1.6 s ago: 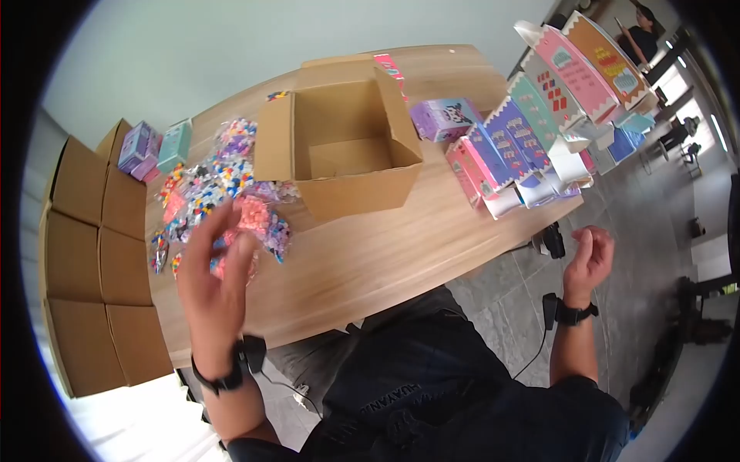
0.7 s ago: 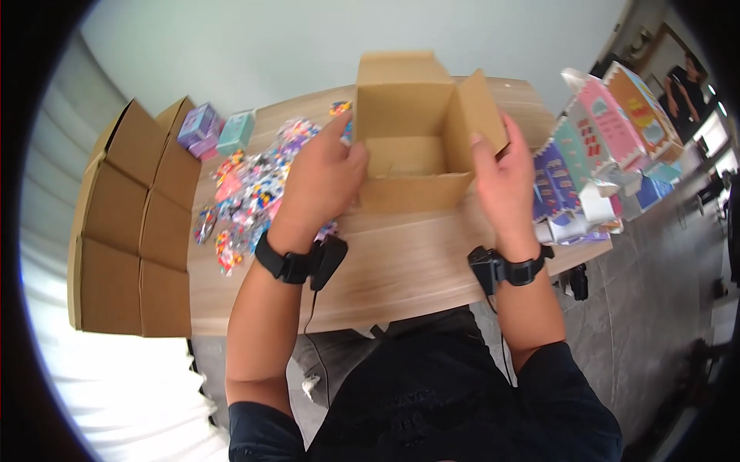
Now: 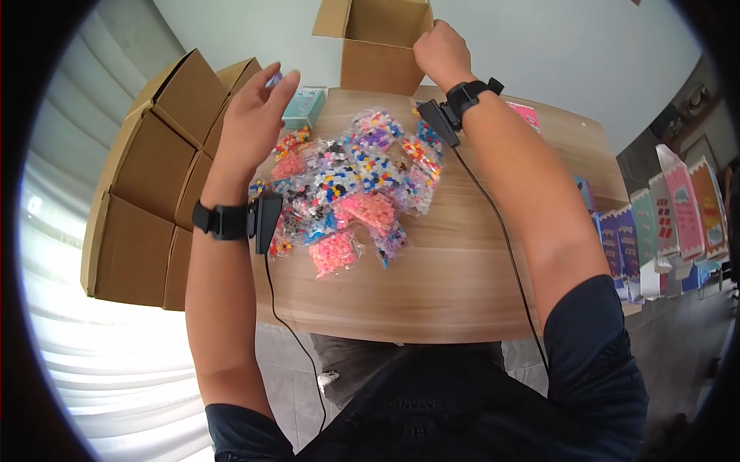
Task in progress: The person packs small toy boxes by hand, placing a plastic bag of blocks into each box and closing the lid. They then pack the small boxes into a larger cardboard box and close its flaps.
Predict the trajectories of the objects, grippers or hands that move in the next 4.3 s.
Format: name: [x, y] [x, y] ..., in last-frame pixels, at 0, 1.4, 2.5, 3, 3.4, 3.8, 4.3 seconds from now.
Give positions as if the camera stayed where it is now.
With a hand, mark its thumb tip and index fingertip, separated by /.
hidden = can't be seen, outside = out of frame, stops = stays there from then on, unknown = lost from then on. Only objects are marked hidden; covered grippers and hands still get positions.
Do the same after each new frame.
pink toy box: [524, 115] [524, 115] [537, 137] [497, 99] [434, 218] [415, 253] [409, 261]
bag of yellow, red and black blocks: [419, 112] [419, 112] [419, 112] [419, 112] [419, 112] [419, 112] [443, 126]
left hand: [295, 73]/[277, 68] [284, 91]/[283, 69] [380, 296]/[376, 261] [410, 290]/[409, 248] [415, 279]/[396, 189] [411, 299]/[397, 232] [407, 301]/[388, 237]
right hand: [426, 36]/[430, 35] [372, 72]/[374, 66] [497, 105]/[506, 96] [497, 113]/[515, 91] [470, 245]/[440, 192] [476, 244]/[468, 173] [457, 141]/[454, 118]

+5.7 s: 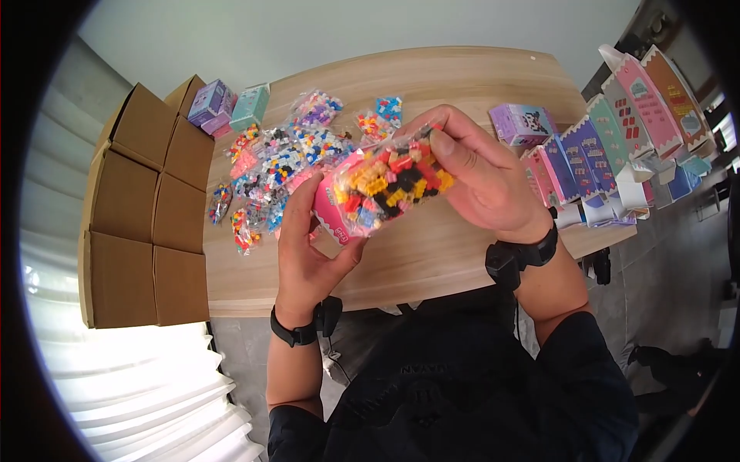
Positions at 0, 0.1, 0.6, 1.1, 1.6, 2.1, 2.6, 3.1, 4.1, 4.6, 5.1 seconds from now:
pink toy box: [335, 208] [337, 207] [338, 192] [343, 195] [354, 197] [363, 194] [358, 162] [404, 151] [412, 165] [417, 148] [397, 135]
bag of yellow, red and black blocks: [393, 181] [395, 187] [420, 155] [429, 132] [427, 163] [414, 165] hidden hidden hidden hidden hidden
left hand: [362, 238]/[322, 176] [364, 240]/[325, 176] [349, 229]/[298, 175] [351, 235]/[307, 177] [359, 235]/[319, 173] [371, 235]/[323, 172] [377, 204]/[318, 163] [390, 138]/[376, 108] [401, 142]/[371, 113] [404, 184]/[388, 129] [344, 138]/[371, 133]
right hand: [438, 135]/[407, 138] [440, 141]/[406, 143] [462, 117]/[432, 124] [464, 100]/[441, 106] [446, 122]/[433, 133] [424, 139]/[420, 143] [433, 146]/[451, 104] [423, 117]/[417, 101] [436, 121]/[426, 125] [445, 107]/[432, 113] [440, 131]/[439, 117]

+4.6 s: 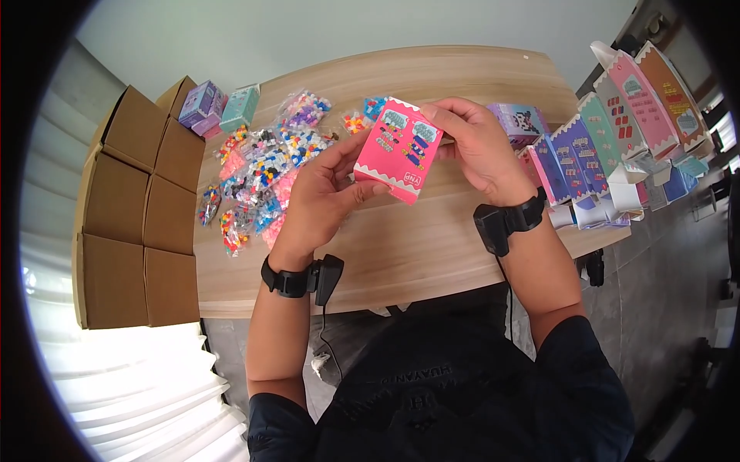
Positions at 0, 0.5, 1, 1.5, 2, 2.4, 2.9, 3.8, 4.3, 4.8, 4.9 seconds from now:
pink toy box: [400, 149] [331, 147] [306, 163] [420, 69] stops
purple cartoon toy box: [517, 121] [517, 121] [517, 121] [517, 121] [517, 121] [517, 121] [482, 107] [288, 167] [289, 165] [314, 186] [304, 188]
bag of orange, yellow and white blocks: [356, 122] [356, 122] [356, 122] [356, 122] [356, 122] [356, 122] [356, 122] [366, 132] [393, 129] [407, 140] [404, 162]
left hand: [385, 186]/[371, 130] [325, 140]/[354, 134] [307, 160]/[341, 142] [266, 186]/[292, 158] [262, 183]/[284, 157] [299, 175]/[321, 152] [314, 173]/[333, 149] [259, 183]/[268, 157] [250, 175]/[270, 157] [248, 184]/[267, 163] [245, 187]/[264, 168]
right hand: [429, 107]/[417, 113] [422, 132]/[423, 117] [413, 140]/[417, 138] [433, 67]/[435, 70] [430, 71]/[429, 74] [473, 108]/[488, 92] [447, 123]/[458, 102] [368, 144]/[366, 116] [404, 104]/[392, 105] [436, 110]/[413, 110] [435, 128]/[414, 126]

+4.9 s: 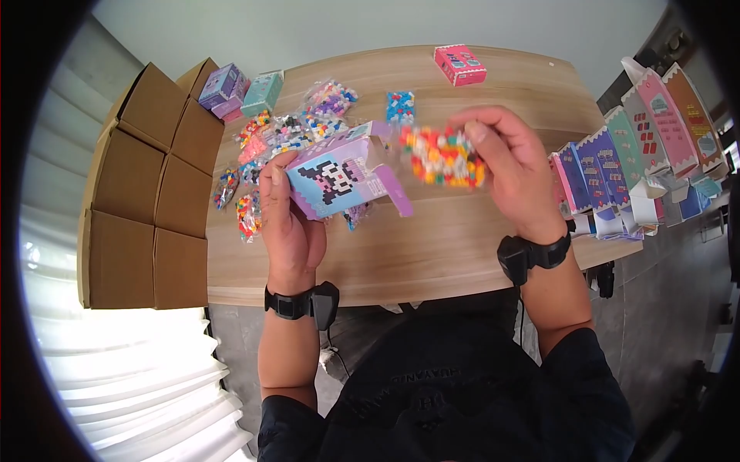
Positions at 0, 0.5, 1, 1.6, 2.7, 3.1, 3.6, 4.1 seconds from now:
purple cartoon toy box: [339, 176] [349, 196] [364, 189] [365, 190] [390, 144] [463, 45] [460, 51] [460, 51]
bag of orange, yellow and white blocks: [442, 158] [438, 179] [403, 149] hidden hidden hidden hidden hidden
left hand: [272, 171]/[292, 153] [281, 173]/[301, 156] [293, 171]/[317, 155] [290, 181]/[313, 157] [314, 175]/[327, 150] [299, 188]/[306, 159] [287, 199]/[292, 166] [312, 196]/[324, 161]
right hand: [474, 127]/[453, 122] [457, 138]/[436, 137] [424, 159]/[428, 129] [417, 179]/[409, 138] [433, 132]/[435, 118] [478, 41]/[474, 47] [475, 59]/[465, 72] unknown

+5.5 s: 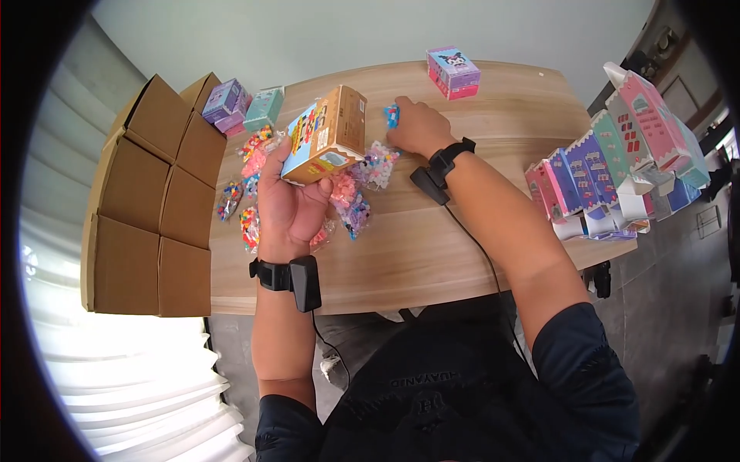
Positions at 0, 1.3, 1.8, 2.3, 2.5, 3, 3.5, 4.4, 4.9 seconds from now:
brown and blue toy box: [325, 136] [430, 190] [429, 220] [341, 162] [329, 158] [329, 157] [334, 163] [360, 167] [353, 159]
bag of mostly blue blocks: [392, 115] [400, 121] [375, 166] [430, 115] [416, 158] [407, 181] [407, 181] hidden hidden
left hand: [283, 141]/[309, 130] [377, 186]/[397, 169] [402, 186]/[430, 185] [311, 168]/[333, 131] [303, 169]/[321, 129] [302, 166]/[319, 128] [304, 171]/[322, 133] [333, 176]/[353, 138] [332, 171]/[356, 139]
right hand: [391, 134]/[405, 105] [418, 113]/[409, 82] [380, 163]/[351, 125] [473, 118]/[459, 83] [440, 170]/[436, 128] [428, 188]/[417, 156] [432, 178]/[419, 153] [409, 171]/[424, 131] [405, 191]/[409, 146]

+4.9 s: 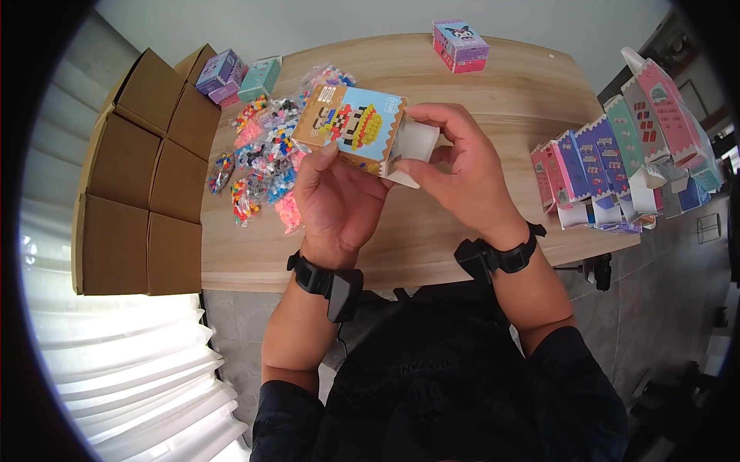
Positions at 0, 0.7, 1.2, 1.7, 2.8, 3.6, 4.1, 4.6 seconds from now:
brown and blue toy box: [350, 128] [380, 133] [389, 139] [377, 128] [503, 27] [492, 50] [504, 56] [504, 56]
bag of white, blue and yellow blocks: [326, 113] [326, 113] [326, 113] [326, 113] [326, 113] [326, 113] [326, 118] [377, 133]
left hand: [324, 138]/[352, 105] [354, 153]/[371, 138] [369, 162]/[372, 138] [345, 154]/[367, 135] [341, 105]/[361, 104] [272, 127]/[289, 106] [255, 143]/[267, 117] [321, 125]/[350, 115]
right hand: [405, 162]/[410, 113] [432, 128]/[435, 92] [443, 119]/[438, 103] [434, 139]/[424, 101] [516, 40]/[511, 42] [498, 57]/[493, 58] [325, 138]/[322, 97] [369, 157]/[346, 125]

